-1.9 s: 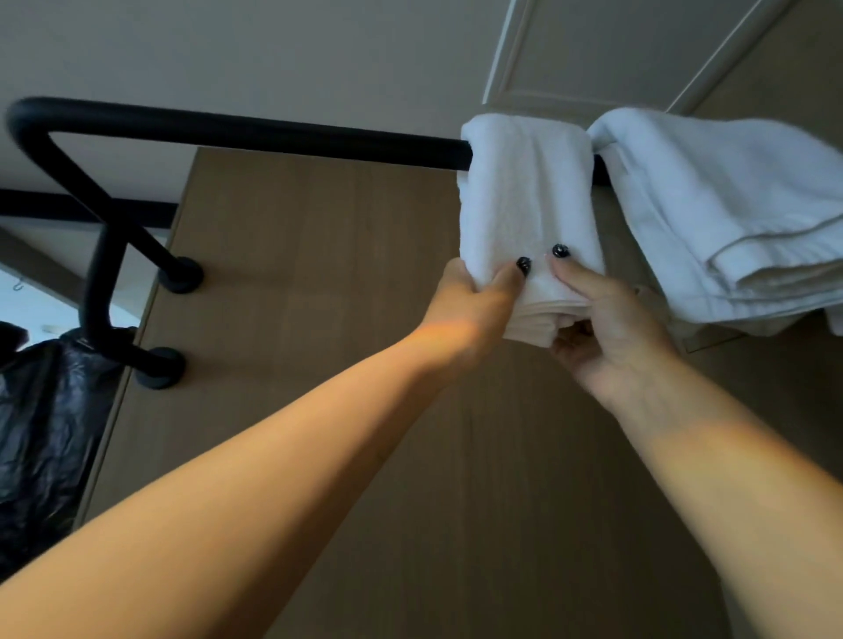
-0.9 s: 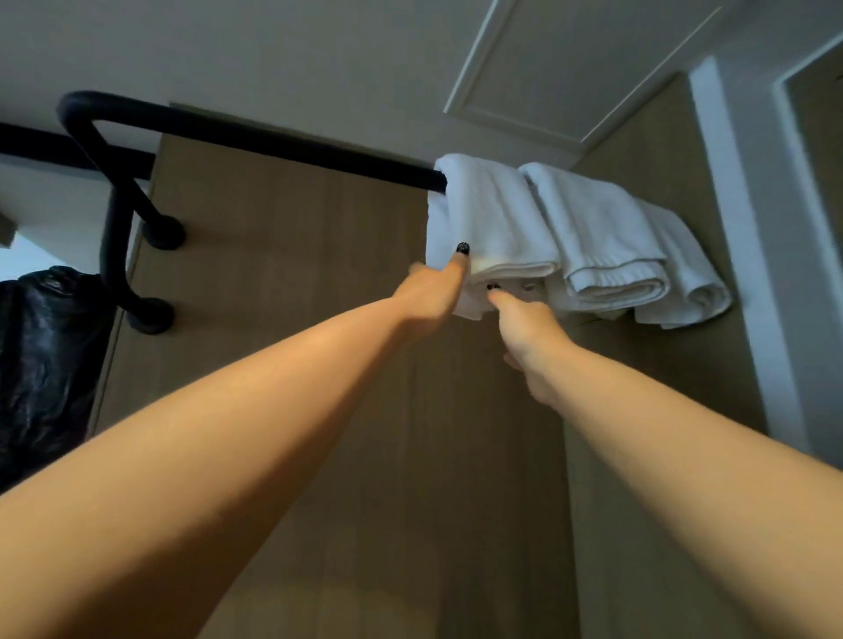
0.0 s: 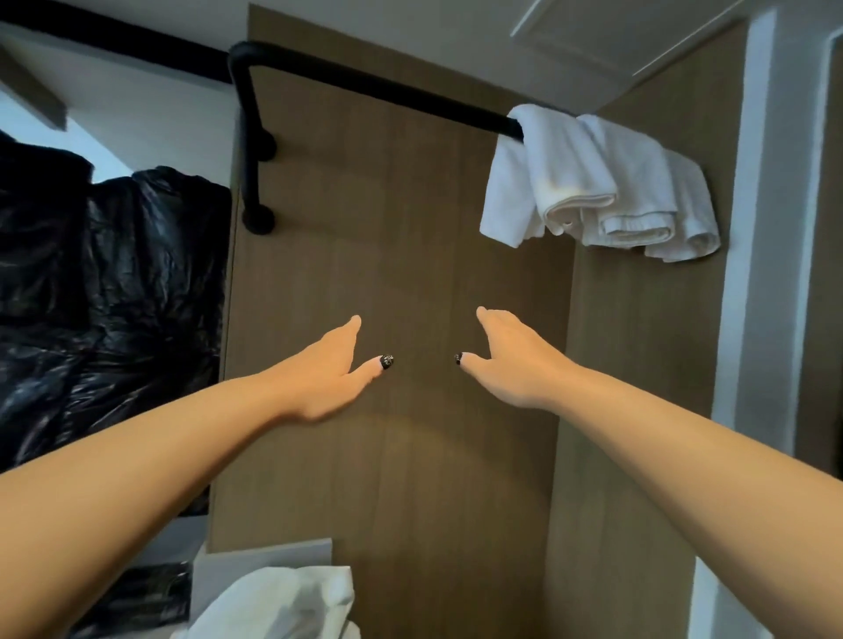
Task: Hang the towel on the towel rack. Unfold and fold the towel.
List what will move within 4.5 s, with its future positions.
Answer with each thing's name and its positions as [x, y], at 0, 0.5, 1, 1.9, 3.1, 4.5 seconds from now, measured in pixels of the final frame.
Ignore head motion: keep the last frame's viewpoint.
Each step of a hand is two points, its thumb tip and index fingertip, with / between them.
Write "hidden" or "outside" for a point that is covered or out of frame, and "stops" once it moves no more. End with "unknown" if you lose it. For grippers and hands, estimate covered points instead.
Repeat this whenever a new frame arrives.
white hand towel: [274, 609] [274, 609] [274, 609] [274, 609] [197, 567] [336, 518]
left hand: [384, 356]/[356, 311] [258, 569]/[246, 487] outside/[178, 576] [276, 626]/[256, 577] [241, 629]/[247, 616] outside/[238, 604]
right hand: [460, 350]/[481, 312] [349, 543]/[364, 472] outside/[280, 568] [316, 613]/[325, 588] outside/[262, 612] [372, 517]/[389, 494]

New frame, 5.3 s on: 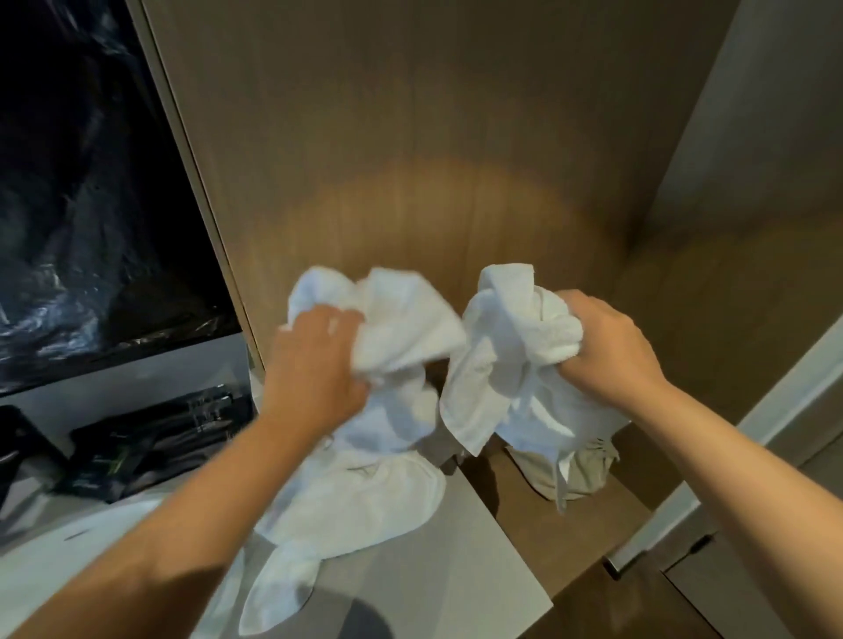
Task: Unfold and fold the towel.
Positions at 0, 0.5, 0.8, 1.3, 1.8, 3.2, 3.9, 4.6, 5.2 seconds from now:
white hand towel: [520, 362] [535, 388] [539, 387] [517, 371] [455, 424] outside outside outside outside
crumpled white towel: [362, 415] [368, 450] [368, 373] [383, 465] [367, 484] stops
left hand: [359, 381]/[355, 326] [386, 441]/[368, 377] [357, 345]/[343, 272] [394, 457]/[388, 406] [390, 451]/[366, 371] outside outside outside outside
right hand: [532, 343]/[541, 305] [549, 368]/[551, 331] [546, 366]/[550, 332] [527, 345]/[532, 309] [471, 405]/[448, 360] outside outside outside outside

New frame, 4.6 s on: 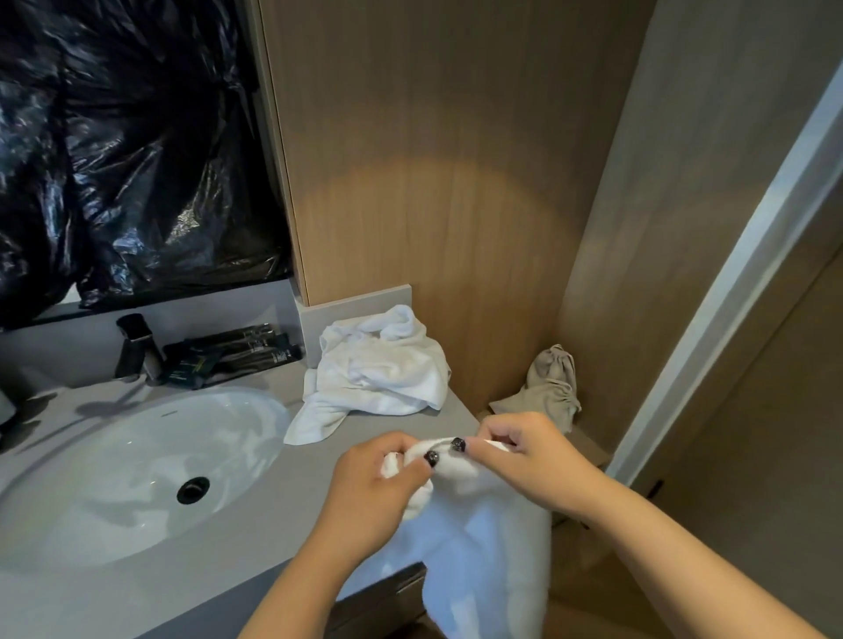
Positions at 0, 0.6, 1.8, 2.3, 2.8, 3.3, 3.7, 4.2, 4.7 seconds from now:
white hand towel: [474, 534] [446, 535] [452, 522] [469, 538] [444, 510] [418, 541] [412, 546] [456, 552] [442, 547]
left hand: [432, 459]/[431, 469] [429, 447]/[443, 420] [374, 430]/[380, 434] [413, 426]/[404, 440] [348, 433]/[337, 448] [397, 440]/[388, 459] [393, 478]/[393, 457] [425, 458]/[420, 421] [409, 439]/[396, 420]
right hand: [457, 440]/[484, 467] [430, 428]/[434, 442] [470, 418]/[490, 440] [473, 436]/[489, 450] [538, 429]/[515, 407] [445, 490]/[440, 485] [454, 475]/[460, 484] [447, 446]/[450, 445] [428, 433]/[421, 427]

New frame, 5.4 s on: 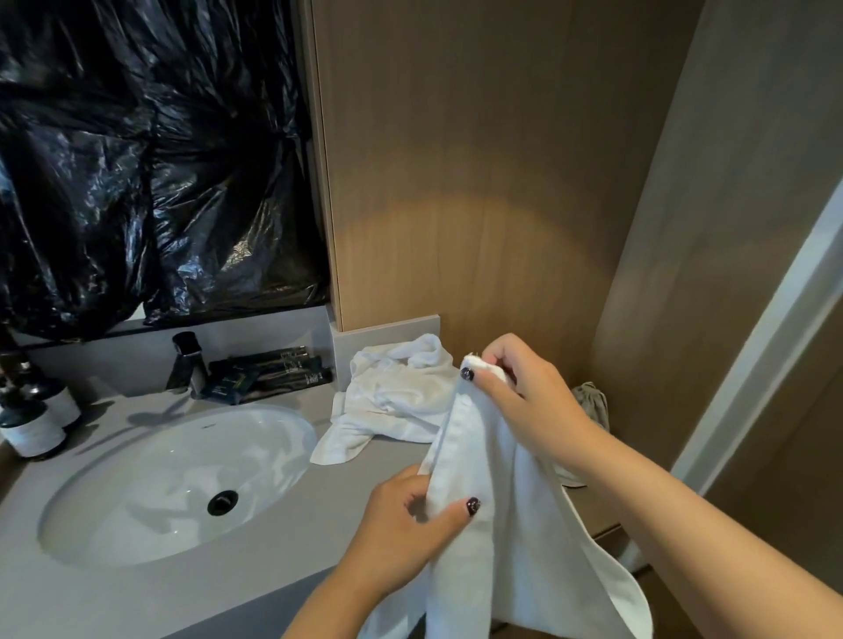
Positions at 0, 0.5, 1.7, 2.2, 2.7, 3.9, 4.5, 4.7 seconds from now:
white hand towel: [507, 514] [472, 508] [519, 544] [445, 505] [402, 429] [404, 431] [405, 441] [410, 439]
left hand: [475, 502]/[474, 503] [402, 508]/[355, 521] [375, 510]/[373, 497] [302, 447]/[301, 445] [295, 366]/[298, 361] [381, 397]/[372, 378] [346, 457]/[341, 428] [329, 489]/[311, 458]
right hand: [470, 365]/[486, 378] [546, 361]/[555, 383] [629, 435]/[617, 425] [544, 403]/[542, 401] [475, 334]/[479, 332] [437, 382]/[439, 360] [397, 437]/[396, 405] [373, 468]/[365, 452]

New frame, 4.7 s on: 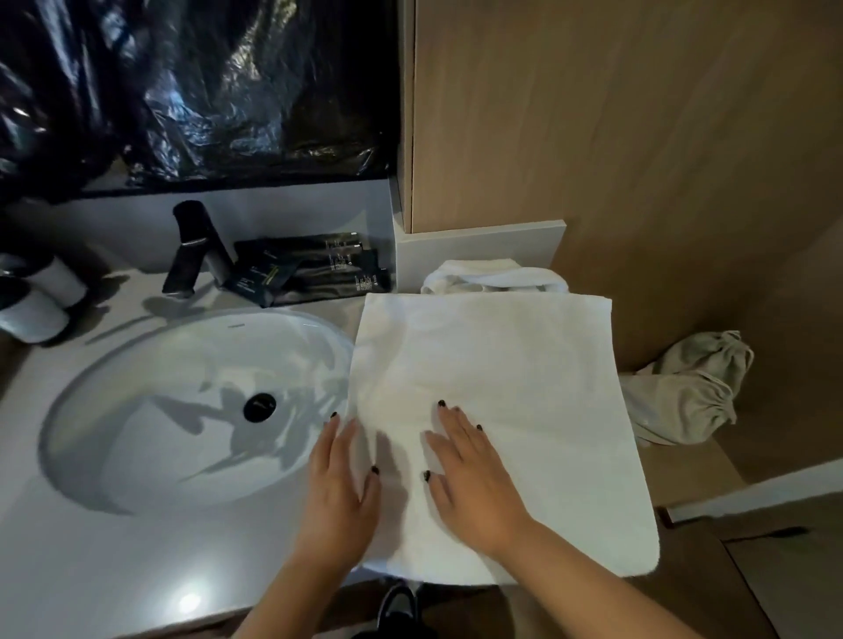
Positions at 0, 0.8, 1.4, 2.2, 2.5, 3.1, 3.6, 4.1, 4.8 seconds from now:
white hand towel: [494, 428] [490, 462] [473, 444] [466, 436] [466, 436] [473, 422] [484, 428] stops
left hand: [372, 471]/[351, 421] [360, 566]/[334, 524] [308, 573]/[310, 586] [365, 525]/[362, 465] [363, 526]/[355, 464] [469, 530]/[475, 473] [469, 538]/[474, 483] [531, 535]/[530, 466] [445, 468]/[440, 415]
right hand: [436, 471]/[425, 423] [455, 636]/[440, 558] [414, 547]/[421, 496] [393, 534]/[415, 479] [446, 535]/[481, 486] [518, 544]/[520, 547] [634, 575]/[648, 567] [664, 595]/[651, 564] [567, 489]/[562, 437]

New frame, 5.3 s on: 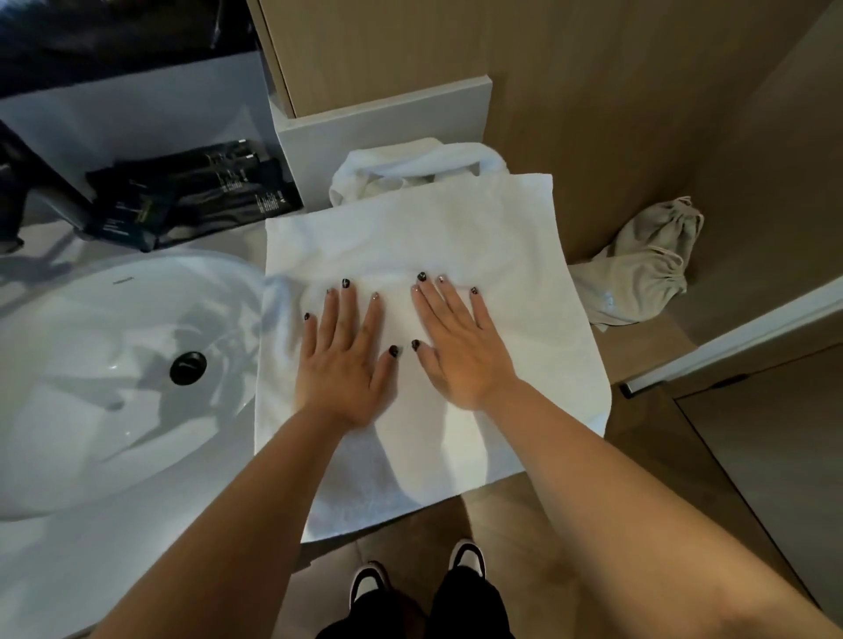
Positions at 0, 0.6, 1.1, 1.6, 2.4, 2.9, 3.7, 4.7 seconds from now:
white hand towel: [424, 343] [424, 343] [424, 348] [420, 370] [404, 398] [377, 403] [396, 318] [418, 308]
left hand: [389, 348]/[369, 294] [350, 438]/[335, 381] [337, 529]/[328, 460] [290, 541]/[327, 484] [210, 492]/[223, 499] [176, 446]/[184, 462] [231, 245]/[243, 262] [292, 252]/[299, 269]
right hand: [423, 341]/[422, 293] [422, 408]/[435, 349] [469, 474]/[512, 468] [500, 492]/[504, 482] [649, 547]/[654, 474] [608, 544]/[614, 505] [571, 228]/[568, 227] [558, 218]/[549, 212]

